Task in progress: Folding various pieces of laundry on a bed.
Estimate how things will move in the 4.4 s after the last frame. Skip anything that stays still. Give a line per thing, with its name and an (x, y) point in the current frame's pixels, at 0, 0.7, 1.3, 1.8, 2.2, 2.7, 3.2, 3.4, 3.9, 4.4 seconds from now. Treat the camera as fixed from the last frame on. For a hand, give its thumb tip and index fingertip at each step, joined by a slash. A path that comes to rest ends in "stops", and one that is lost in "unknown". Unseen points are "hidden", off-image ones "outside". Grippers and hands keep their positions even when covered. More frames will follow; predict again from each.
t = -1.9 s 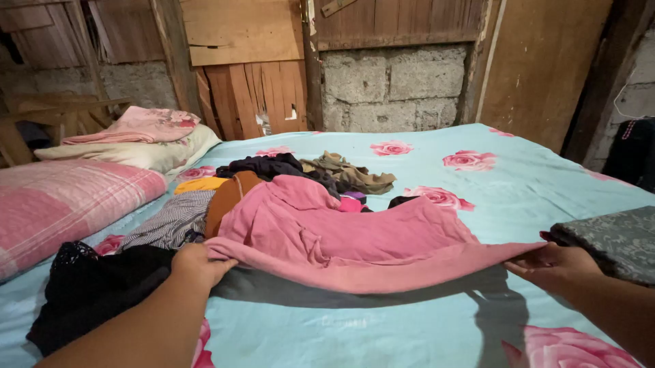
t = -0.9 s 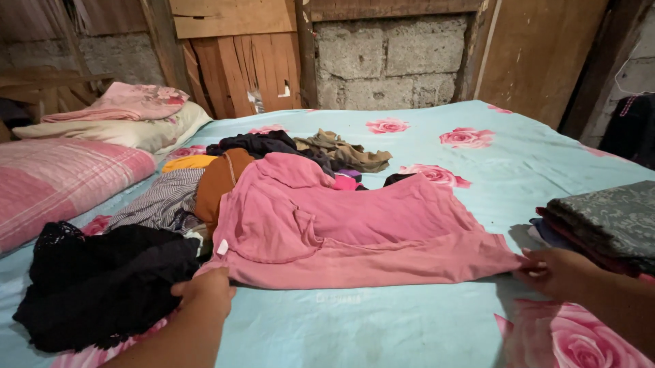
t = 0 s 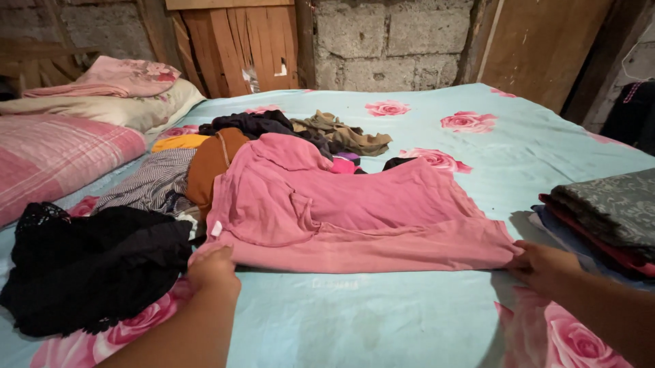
pink t-shirt: (346, 215) (358, 225) (364, 234) (367, 239) (364, 245) (362, 242) (365, 250) (363, 248) (368, 253) (367, 245)
left hand: (230, 247)/(222, 241) (209, 260)/(205, 257) (190, 288)/(191, 300) (181, 295)/(174, 300) (191, 280)/(182, 291) (204, 267)/(193, 282) (214, 258)/(207, 269) (214, 257)/(197, 263) (210, 271)/(203, 279) (209, 260)/(199, 266)
right hand: (511, 272)/(510, 253) (552, 276)/(534, 255) (563, 257)/(552, 253) (570, 270)/(553, 263) (595, 275)/(576, 273) (593, 273)/(573, 266) (579, 280)/(564, 271) (563, 264)/(553, 255) (558, 248)/(553, 239) (528, 256)/(535, 246)

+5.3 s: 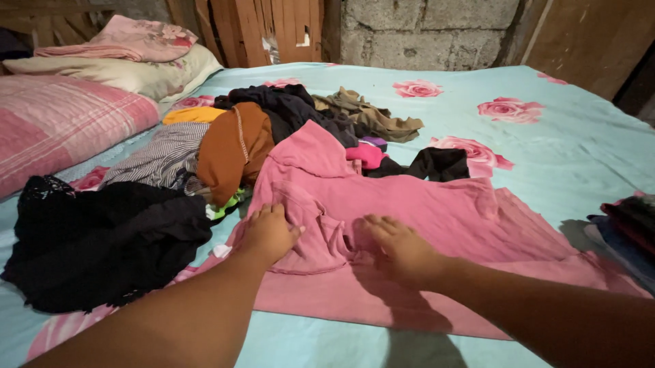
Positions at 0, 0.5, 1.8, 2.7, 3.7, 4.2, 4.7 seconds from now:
left hand: (301, 230)/(280, 212) (285, 201)/(272, 193) (261, 237)/(262, 246) (258, 255)/(268, 244) (334, 255)/(325, 232) (327, 241)/(323, 226) (314, 237)/(304, 214)
right hand: (366, 258)/(362, 220) (345, 239)/(341, 232) (352, 246)/(352, 249) (342, 269)/(342, 261) (386, 256)/(397, 229) (423, 271)/(421, 252) (440, 247)/(467, 222)

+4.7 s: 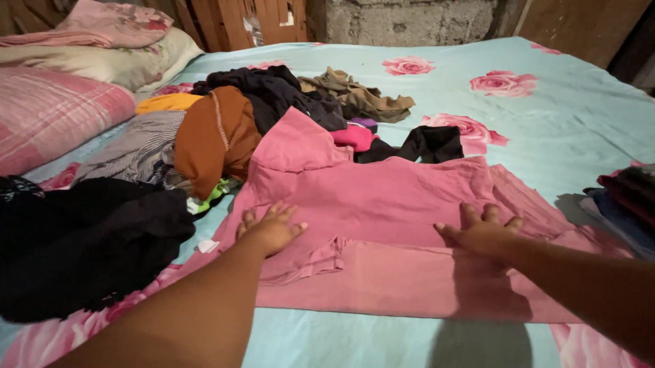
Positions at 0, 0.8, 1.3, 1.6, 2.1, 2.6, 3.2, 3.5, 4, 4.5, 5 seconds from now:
pink t-shirt: (384, 227) (392, 236) (396, 245) (398, 243) (401, 246) (396, 248) (402, 242) (406, 238) (403, 240) (401, 250) (399, 260)
left hand: (305, 228)/(293, 205) (301, 219)/(289, 205) (292, 209)/(279, 206) (290, 207)/(275, 205) (285, 162)/(275, 178) (301, 124)/(297, 124) (288, 126)/(285, 125) (268, 110)/(268, 109) (248, 115)/(248, 110) (241, 130)/(248, 131) (227, 155)/(233, 152)
right hand: (436, 231)/(464, 204) (502, 194)/(519, 186) (529, 204)/(542, 211) (547, 196)/(566, 208) (527, 177)/(535, 178) (497, 180)/(494, 172) (534, 188)/(541, 189) (550, 168)/(544, 171) (568, 184)/(565, 186) (579, 207)/(582, 208) (589, 235)/(596, 229)

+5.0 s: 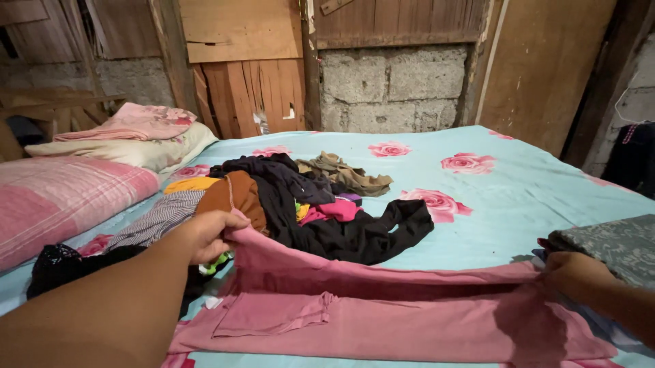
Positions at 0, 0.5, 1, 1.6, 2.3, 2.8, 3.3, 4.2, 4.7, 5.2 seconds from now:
pink t-shirt: (384, 309) (385, 313) (387, 314) (386, 316) (378, 323) (372, 323) (373, 315) stops
left hand: (243, 221)/(248, 219) (242, 260)/(246, 260) (231, 310)/(230, 306) (250, 261)/(243, 277) (239, 271)/(240, 259) (249, 267)/(252, 251) (243, 263)/(250, 260) (246, 266)/(258, 257) (241, 262)/(241, 261) (231, 259)/(233, 259)
right hand: (543, 285)/(547, 279) (553, 305)/(549, 303) (554, 311)/(559, 314) (469, 280)/(469, 284) (353, 277)/(351, 270) (326, 264)/(325, 259) (333, 274)/(336, 272) stops

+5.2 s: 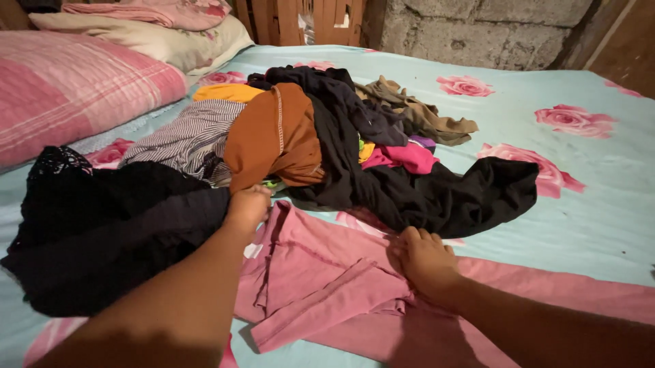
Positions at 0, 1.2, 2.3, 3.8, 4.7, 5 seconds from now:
pink t-shirt: (440, 309) (438, 308) (445, 325) (450, 329) (446, 320) (446, 319)
left hand: (269, 199)/(270, 200) (280, 211)/(271, 200) (265, 245)/(276, 236) (293, 267)/(331, 231) (290, 272)/(311, 237) (290, 265)/(308, 237)
right hand: (397, 251)/(406, 242) (279, 335)/(282, 306) outside/(306, 322) (373, 270)/(362, 229) (399, 278)/(390, 263) (406, 291)/(393, 269)

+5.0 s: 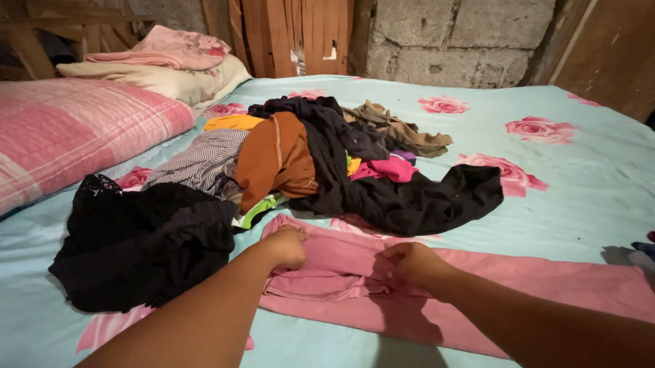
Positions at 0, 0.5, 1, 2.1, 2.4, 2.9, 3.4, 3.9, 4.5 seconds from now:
pink t-shirt: (428, 296) (431, 294) (430, 294) (437, 294) (438, 295) (446, 291) (440, 292) (431, 291) (421, 293)
left hand: (293, 259)/(307, 236) (290, 248)/(303, 229) (282, 255)/(292, 245) (374, 268)/(360, 246) (400, 281)/(386, 262) (446, 287)/(422, 256) (513, 310)/(482, 269) (551, 317)/(519, 274) (538, 294)/(526, 277)
right hand: (392, 274)/(381, 258) (400, 268)/(385, 257) (407, 286)/(385, 263) (445, 298)/(428, 280) (448, 309)/(433, 282) (471, 282)/(480, 259) (536, 292)/(535, 271) (590, 272)/(623, 271) (610, 274)/(617, 284)

